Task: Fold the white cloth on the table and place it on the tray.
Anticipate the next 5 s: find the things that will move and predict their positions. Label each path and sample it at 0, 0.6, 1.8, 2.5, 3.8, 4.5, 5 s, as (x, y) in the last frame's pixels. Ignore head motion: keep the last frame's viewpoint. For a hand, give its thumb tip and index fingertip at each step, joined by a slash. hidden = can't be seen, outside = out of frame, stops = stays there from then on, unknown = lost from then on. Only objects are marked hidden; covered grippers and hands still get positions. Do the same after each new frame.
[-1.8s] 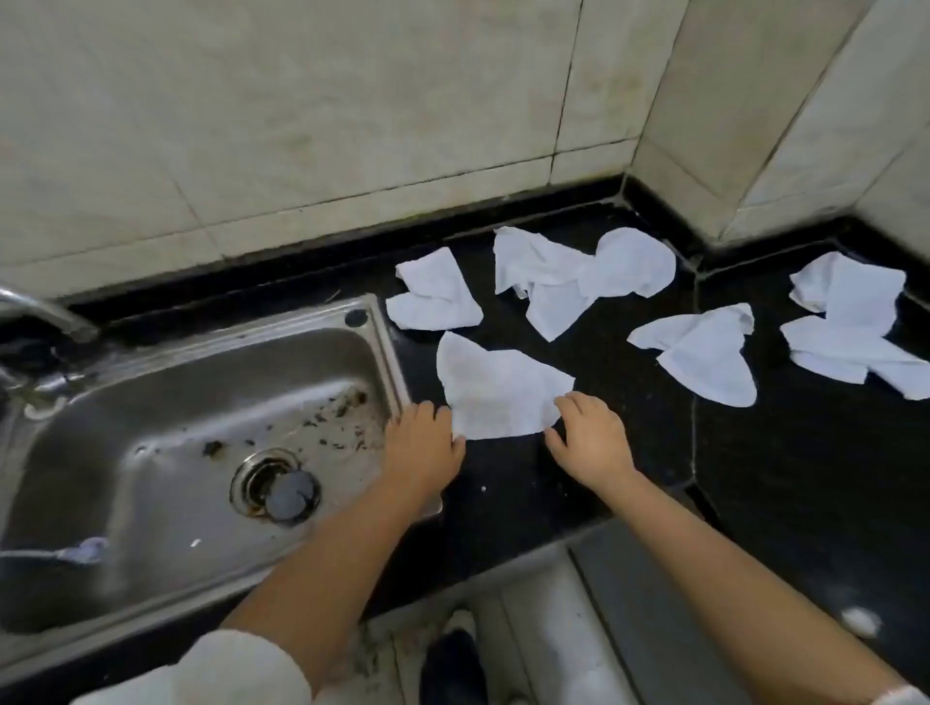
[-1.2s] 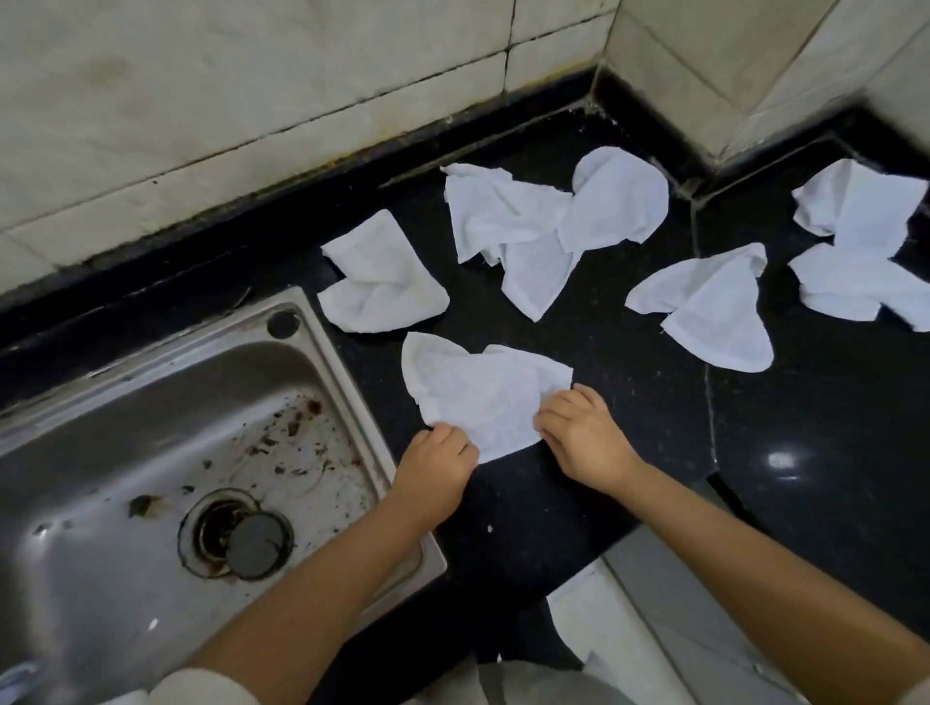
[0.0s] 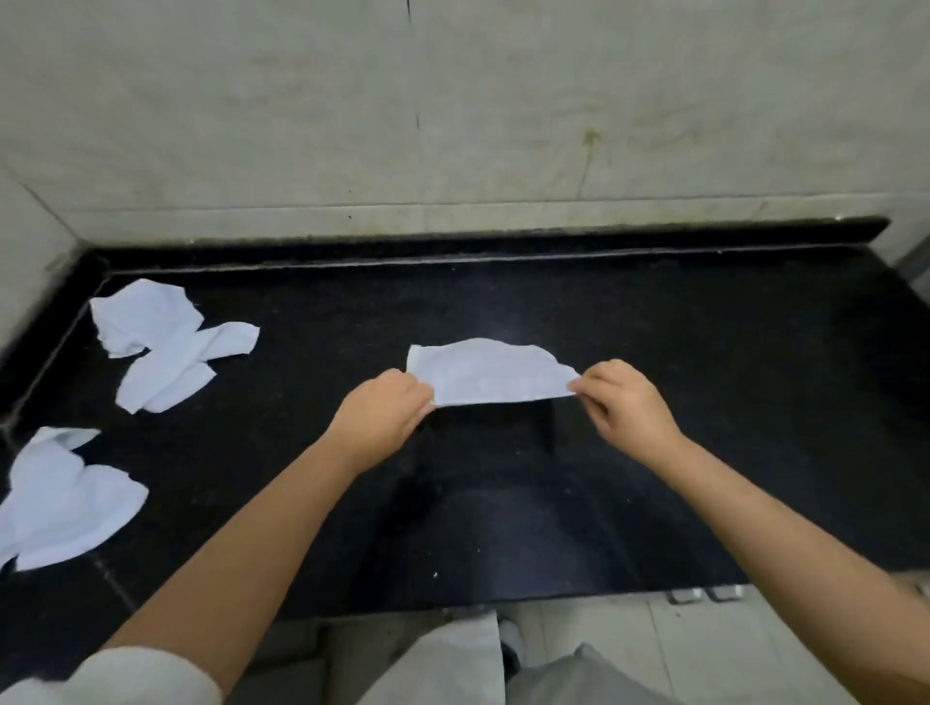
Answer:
white cloth: (488, 374) (496, 470) (500, 379) (484, 418) (433, 415) stops
left hand: (429, 408)/(406, 421) (425, 475)/(423, 481) (435, 354)/(444, 352) (415, 463)/(411, 439) (330, 462)/(318, 435) (402, 447)/(404, 425) (433, 457)/(413, 444)
right hand: (582, 395)/(575, 394) (576, 482)/(571, 491) (588, 362)/(576, 364) (558, 419)/(575, 418) (405, 455)/(405, 429) (485, 498)/(468, 482) (482, 456)/(482, 457)

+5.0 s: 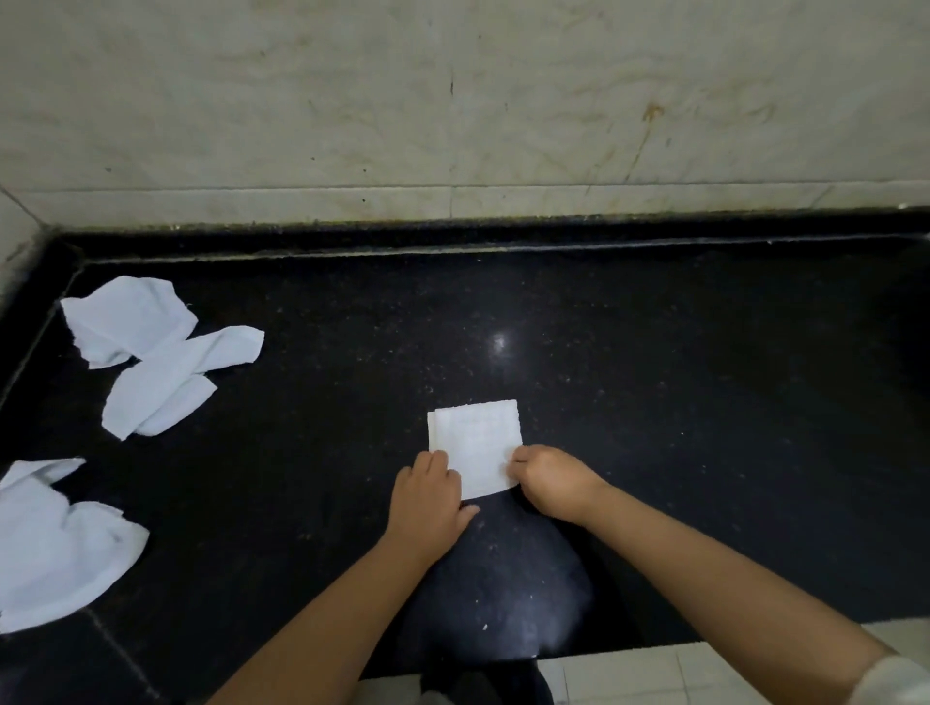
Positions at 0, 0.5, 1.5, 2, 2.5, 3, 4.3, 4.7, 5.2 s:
white cloth: (477, 446) (700, 485) outside outside outside hidden hidden hidden hidden
left hand: (476, 491)/(450, 472) (679, 469)/(667, 473) outside outside outside outside outside outside outside
right hand: (528, 486)/(527, 485) (771, 481)/(752, 466) outside outside outside outside outside (8, 524)/(14, 482) (33, 462)/(60, 468)

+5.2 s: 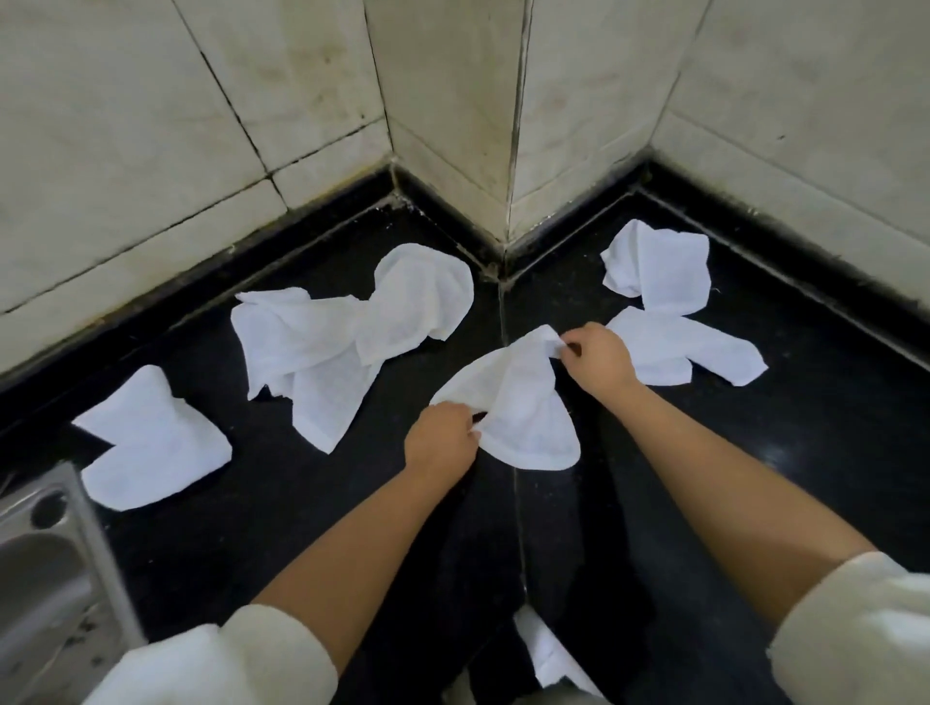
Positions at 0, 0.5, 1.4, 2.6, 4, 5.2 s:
white cloth: (516, 400) (708, 540) outside outside outside outside
left hand: (474, 421)/(464, 426) (636, 526)/(593, 550) outside (862, 601)/(830, 597) outside/(764, 689) (844, 677)/(842, 596)
right hand: (565, 344)/(565, 358) (876, 591)/(856, 588) outside outside outside outside

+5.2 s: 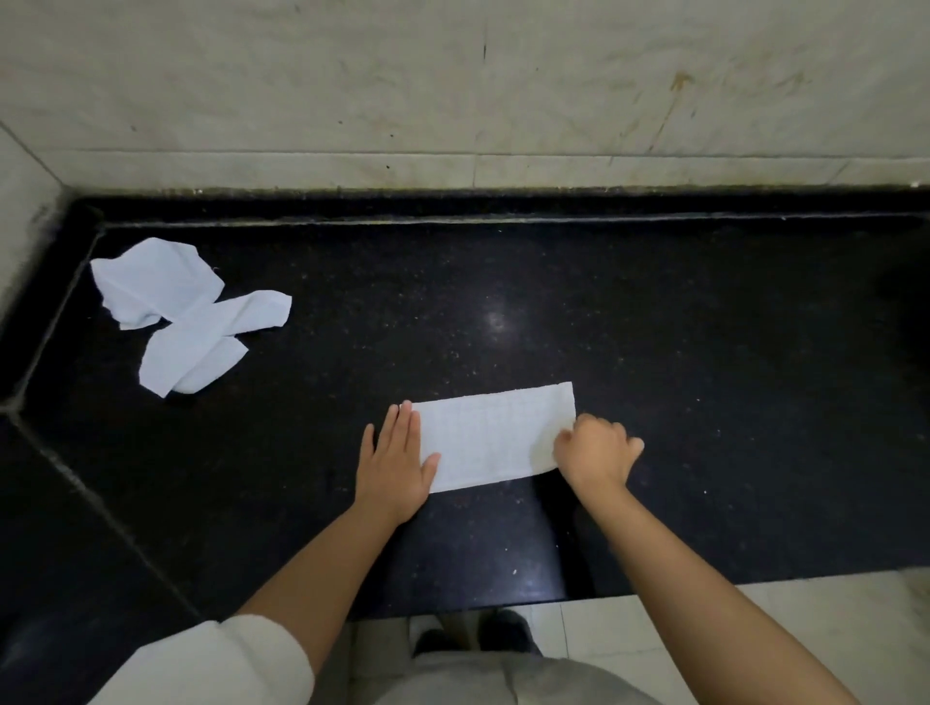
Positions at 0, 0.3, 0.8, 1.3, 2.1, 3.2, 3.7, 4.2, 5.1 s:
white cloth: (491, 436) (431, 436) (443, 437) (448, 444) (438, 448) (449, 445) (442, 442) (563, 484) outside
left hand: (433, 446)/(409, 401) (362, 448)/(332, 410) (336, 504)/(330, 509) (417, 402)/(415, 401) (405, 407)/(400, 406) (428, 451)/(426, 409) (436, 522)/(415, 507) (527, 492)/(517, 495) outside
right hand: (582, 432)/(577, 444) (446, 440)/(453, 438) (427, 490)/(421, 467) (501, 492)/(486, 475) (483, 494)/(474, 494) (481, 390)/(474, 371) (509, 527)/(489, 504) (591, 497)/(579, 485) outside

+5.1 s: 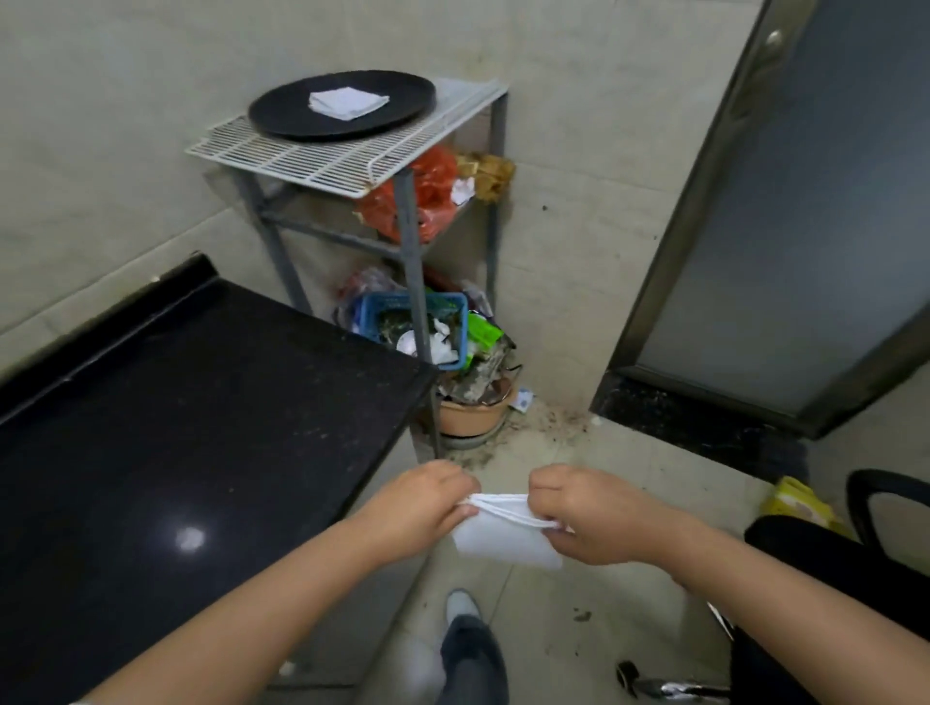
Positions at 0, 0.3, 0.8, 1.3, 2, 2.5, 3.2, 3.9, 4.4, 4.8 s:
white cloth: (506, 528) (542, 322) (432, 82) (349, 80) (369, 59) hidden hidden hidden hidden hidden
left hand: (477, 511)/(464, 512) (521, 302)/(506, 310) (402, 58)/(402, 58) (339, 85)/(329, 84) (310, 99)/(285, 82) outside unknown
right hand: (548, 526)/(560, 526) (556, 304)/(551, 298) (450, 48)/(432, 23) (372, 75)/(368, 82) (348, 69)/(335, 76) outside unknown

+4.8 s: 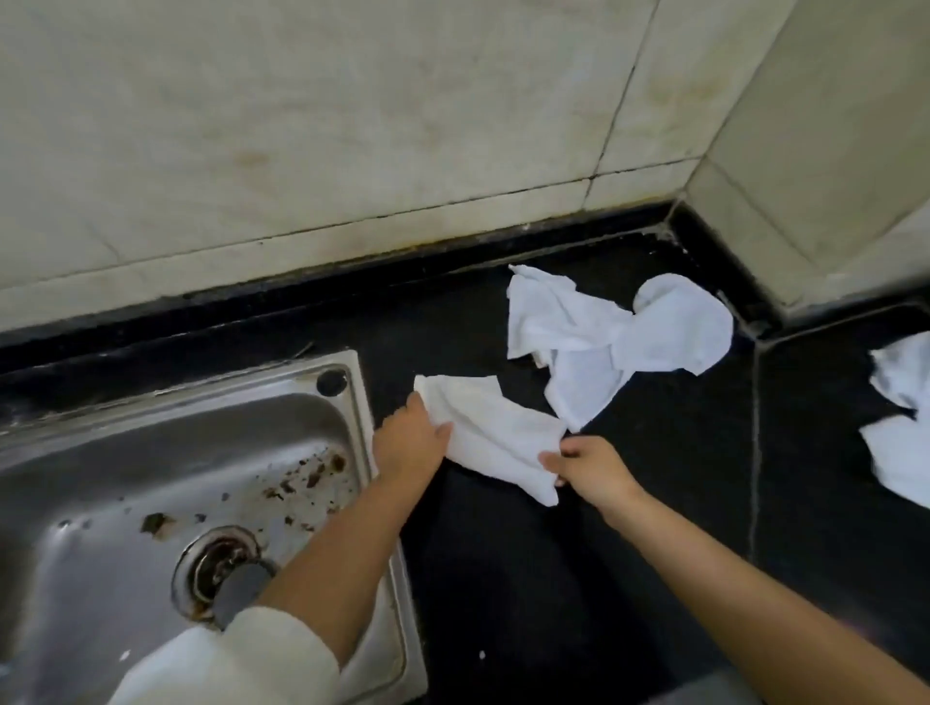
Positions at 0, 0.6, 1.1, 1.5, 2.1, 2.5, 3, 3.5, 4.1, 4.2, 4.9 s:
white cloth: (491, 433) outside outside outside outside outside outside outside outside outside outside
left hand: (446, 417)/(419, 397) (891, 601)/(872, 584) outside outside outside outside outside outside outside outside outside
right hand: (539, 461)/(546, 480) outside outside outside outside outside outside outside outside outside outside

